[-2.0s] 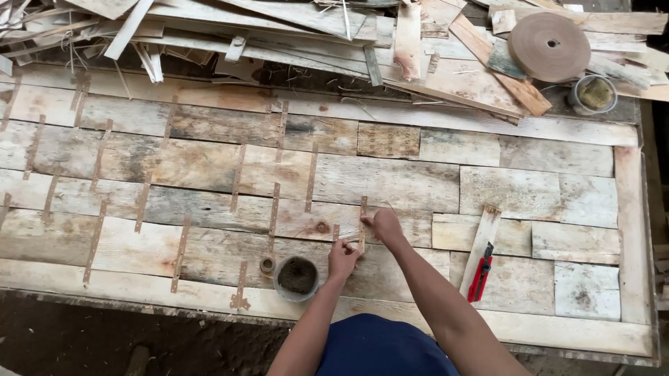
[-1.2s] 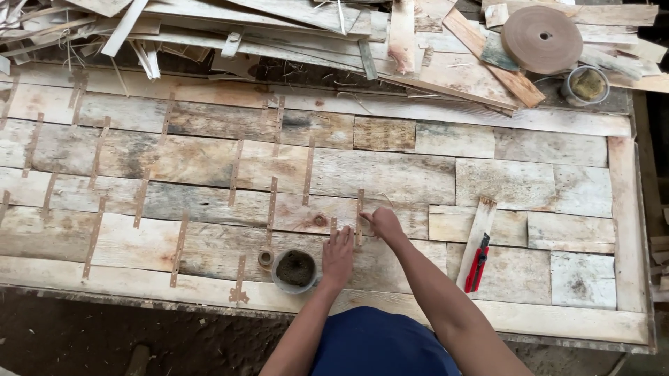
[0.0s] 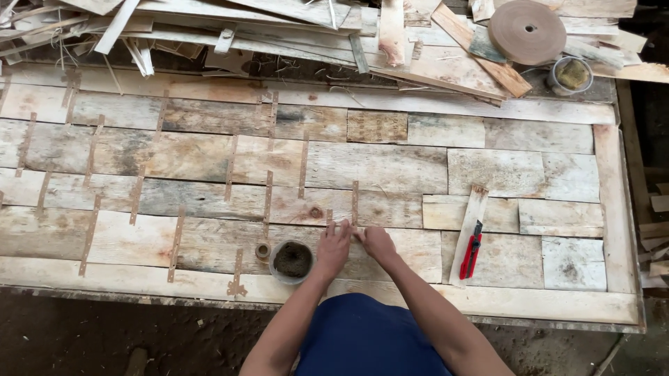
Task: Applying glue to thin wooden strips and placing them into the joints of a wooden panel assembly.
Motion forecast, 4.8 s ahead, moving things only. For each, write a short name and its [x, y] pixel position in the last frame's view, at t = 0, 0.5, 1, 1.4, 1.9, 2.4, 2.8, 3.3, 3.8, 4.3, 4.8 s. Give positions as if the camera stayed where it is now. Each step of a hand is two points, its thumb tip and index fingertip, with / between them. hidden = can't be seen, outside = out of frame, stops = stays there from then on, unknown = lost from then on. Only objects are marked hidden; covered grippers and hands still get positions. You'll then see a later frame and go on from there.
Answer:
left hand: [346, 243]/[350, 228] [352, 251]/[358, 230] [352, 252]/[358, 232] [350, 246]/[357, 228] [348, 247]/[358, 229] [350, 248]/[359, 230] [349, 250]/[357, 231] [352, 245]/[356, 231] [355, 260]/[359, 245] [332, 314]/[336, 315] [278, 311]/[287, 318]
right hand: [356, 232]/[365, 242] [370, 241]/[355, 223] [363, 233]/[352, 211] [359, 216]/[351, 193] [361, 208]/[354, 187] [375, 204]/[365, 186] [378, 210]/[375, 192] [390, 219]/[386, 217] [401, 233]/[402, 229] [401, 229]/[403, 231] [385, 235]/[383, 233]

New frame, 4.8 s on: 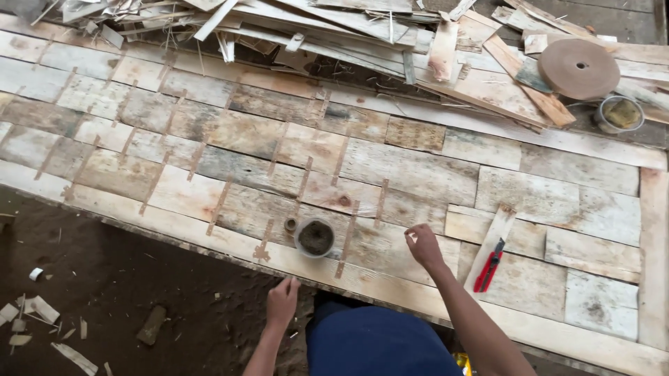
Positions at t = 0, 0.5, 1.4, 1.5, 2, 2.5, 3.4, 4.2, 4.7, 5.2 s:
small roll of brown tape: [291, 225] [291, 227] [308, 205] [315, 204] [319, 205] [313, 206] [314, 220] [319, 222] [319, 225] hidden
brown tape strip: hidden hidden hidden [319, 220] [325, 210] [329, 204] [333, 215] [337, 216] [348, 211] [342, 213]
left hand: [295, 279]/[301, 289] [286, 229]/[291, 219] [310, 214]/[311, 197] [314, 213]/[316, 196] [318, 211]/[323, 197] [313, 213]/[318, 199] [318, 227]/[316, 228] [327, 221]/[323, 230] stops
right hand: [406, 235]/[404, 234] [333, 244]/[340, 239] [341, 211]/[340, 215] [333, 206]/[327, 206] [324, 208]/[320, 207] [333, 211]/[336, 209] [346, 207]/[354, 207] [326, 215]/[329, 214] [337, 212]/[341, 212] [323, 213]/[327, 217]

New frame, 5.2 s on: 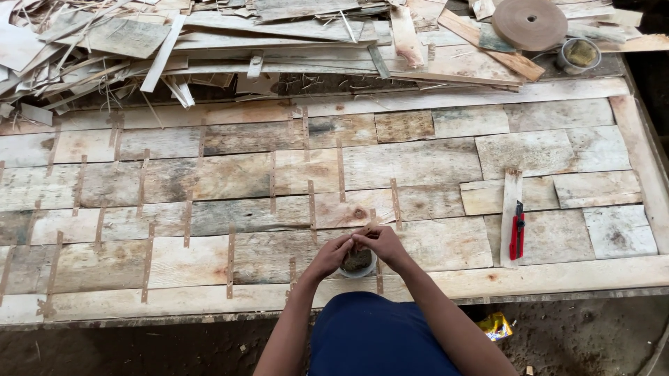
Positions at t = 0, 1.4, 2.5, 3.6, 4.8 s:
brown tape strip: [367, 228] [362, 230] [361, 220] [360, 223] [352, 224]

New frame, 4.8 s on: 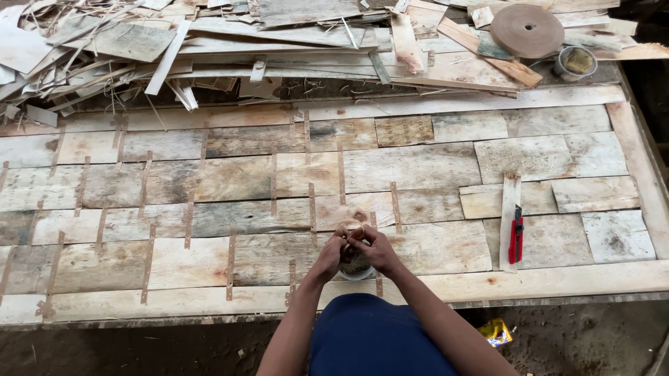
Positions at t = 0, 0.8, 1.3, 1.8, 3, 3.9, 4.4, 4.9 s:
brown tape strip: [352, 227] [364, 227] [351, 238] [343, 237] [369, 183] [375, 142] [373, 136] [377, 132]
left hand: [346, 243]/[350, 240] [318, 252]/[311, 248] [358, 230]/[359, 238] [328, 217]/[335, 216] [330, 229]/[332, 227] [311, 233]/[318, 233] [311, 234]/[317, 234] [329, 242]/[328, 245]
right hand: [349, 240]/[349, 236] [358, 236]/[358, 233] [349, 254]/[346, 255] [354, 251]/[353, 246] [373, 165]/[373, 165] [370, 119]/[371, 121] [370, 114]/[371, 116] [379, 117]/[379, 118]

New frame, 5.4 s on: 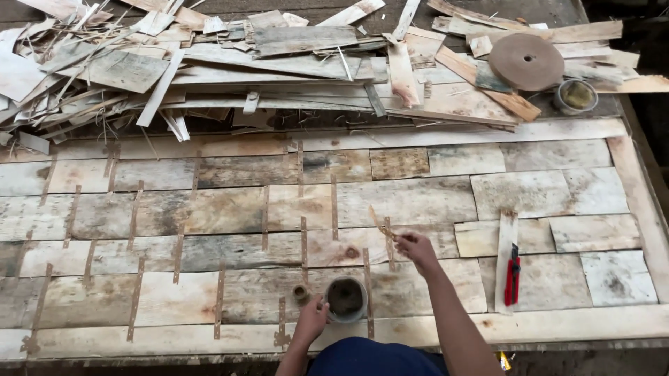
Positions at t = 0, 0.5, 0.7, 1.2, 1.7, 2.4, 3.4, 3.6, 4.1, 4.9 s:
clear plastic cup with dark glue sponge: [345, 299] [349, 294] [370, 287] [391, 275] [394, 281] stops
brown tape strip: [380, 223] [418, 254] [430, 257] [428, 251] [412, 250] [447, 300] [381, 256] [375, 271] stops
left hand: [328, 304]/[323, 295] [333, 307]/[335, 304] [358, 302]/[351, 289] [376, 286]/[369, 273] [366, 306]/[368, 311] [354, 372]/outside [367, 296]/[371, 310] [387, 301]/[386, 304] [401, 305]/[398, 278] [404, 308]/[395, 278]
right hand: [395, 239]/[396, 237] [428, 268]/[430, 266] [434, 264]/[436, 262] [431, 255]/[433, 253] [418, 255]/[420, 251] [466, 315]/[470, 319] [384, 258]/[384, 247] [392, 280]/[400, 270] [398, 281]/[406, 274] [401, 284]/[404, 291]

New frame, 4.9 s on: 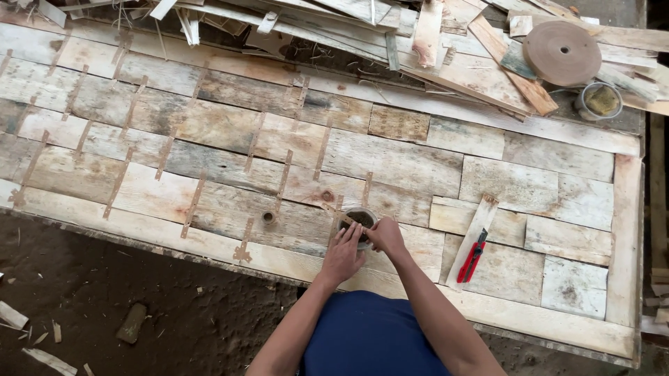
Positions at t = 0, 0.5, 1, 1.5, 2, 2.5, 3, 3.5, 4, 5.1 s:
brown tape strip: [343, 216] [345, 218] [345, 218] [344, 219] [352, 225] [356, 227] [354, 226] [364, 230] [373, 229] [392, 216]
left hand: [361, 254]/[361, 225] [364, 257]/[361, 227] [367, 259]/[365, 228] [365, 258]/[362, 227] [366, 254]/[362, 226] [364, 256]/[362, 224] [364, 257]/[361, 226] [365, 257]/[360, 225] [365, 255]/[360, 225] [393, 219]/[398, 213]
right hand: [365, 231]/[366, 240] [364, 229]/[365, 239] [366, 230]/[365, 238] [369, 231]/[367, 238] [374, 234]/[373, 236] [370, 232]/[373, 234] [369, 234]/[370, 237] [381, 234]/[379, 236] [391, 229]/[390, 230] [400, 227]/[397, 223]

